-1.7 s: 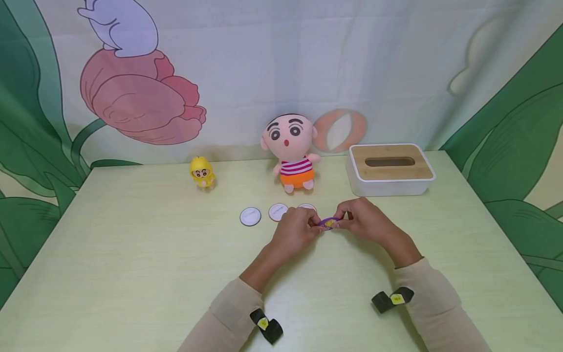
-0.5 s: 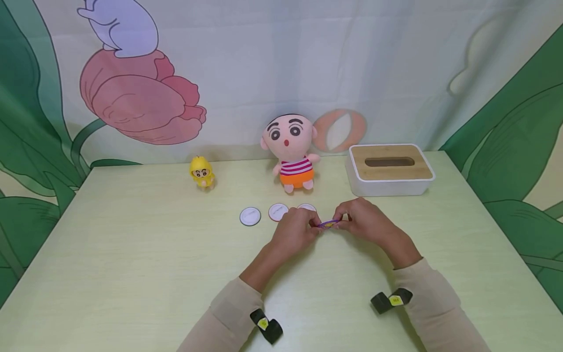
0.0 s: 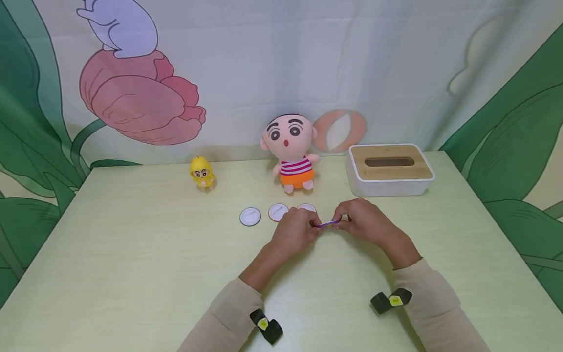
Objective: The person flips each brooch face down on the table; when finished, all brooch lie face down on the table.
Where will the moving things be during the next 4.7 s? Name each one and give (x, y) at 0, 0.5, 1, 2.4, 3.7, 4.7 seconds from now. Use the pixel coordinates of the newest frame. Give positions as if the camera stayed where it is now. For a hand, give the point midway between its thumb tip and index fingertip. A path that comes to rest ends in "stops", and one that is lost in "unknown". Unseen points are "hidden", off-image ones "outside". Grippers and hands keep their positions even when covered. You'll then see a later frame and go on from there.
purple and yellow round brooch: (329, 224) (328, 225) (329, 226) (329, 229) (326, 210) (326, 210)
red round brooch with lettering: hidden hidden hidden hidden (363, 223) (350, 227)
right hand: (331, 222) (331, 223) (332, 224) (327, 228) (346, 205) (342, 224)

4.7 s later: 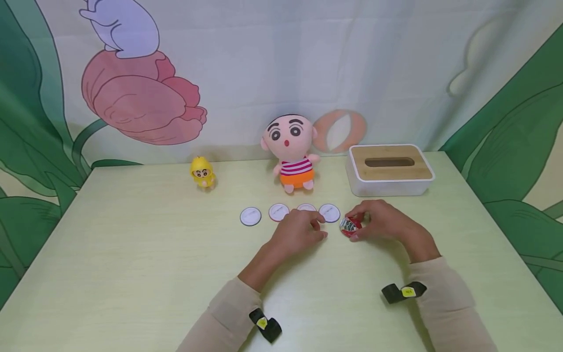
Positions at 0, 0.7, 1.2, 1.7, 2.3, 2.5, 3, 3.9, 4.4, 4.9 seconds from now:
red round brooch with lettering: (350, 227) (324, 229) stops
left hand: (323, 225) (318, 229) (315, 230) stops
right hand: (342, 224) (320, 231) stops

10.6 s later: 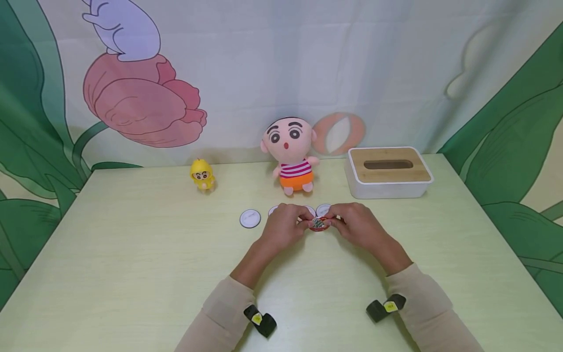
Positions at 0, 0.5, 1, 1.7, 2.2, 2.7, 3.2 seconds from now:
red round brooch with lettering: (318, 225) (318, 224) (319, 226) (320, 232) stops
left hand: (311, 220) (309, 221) (309, 222) (312, 230) (312, 238) (313, 233) (314, 233)
right hand: (323, 219) (323, 219) (323, 222) (325, 230) (325, 236) (321, 234) (320, 234)

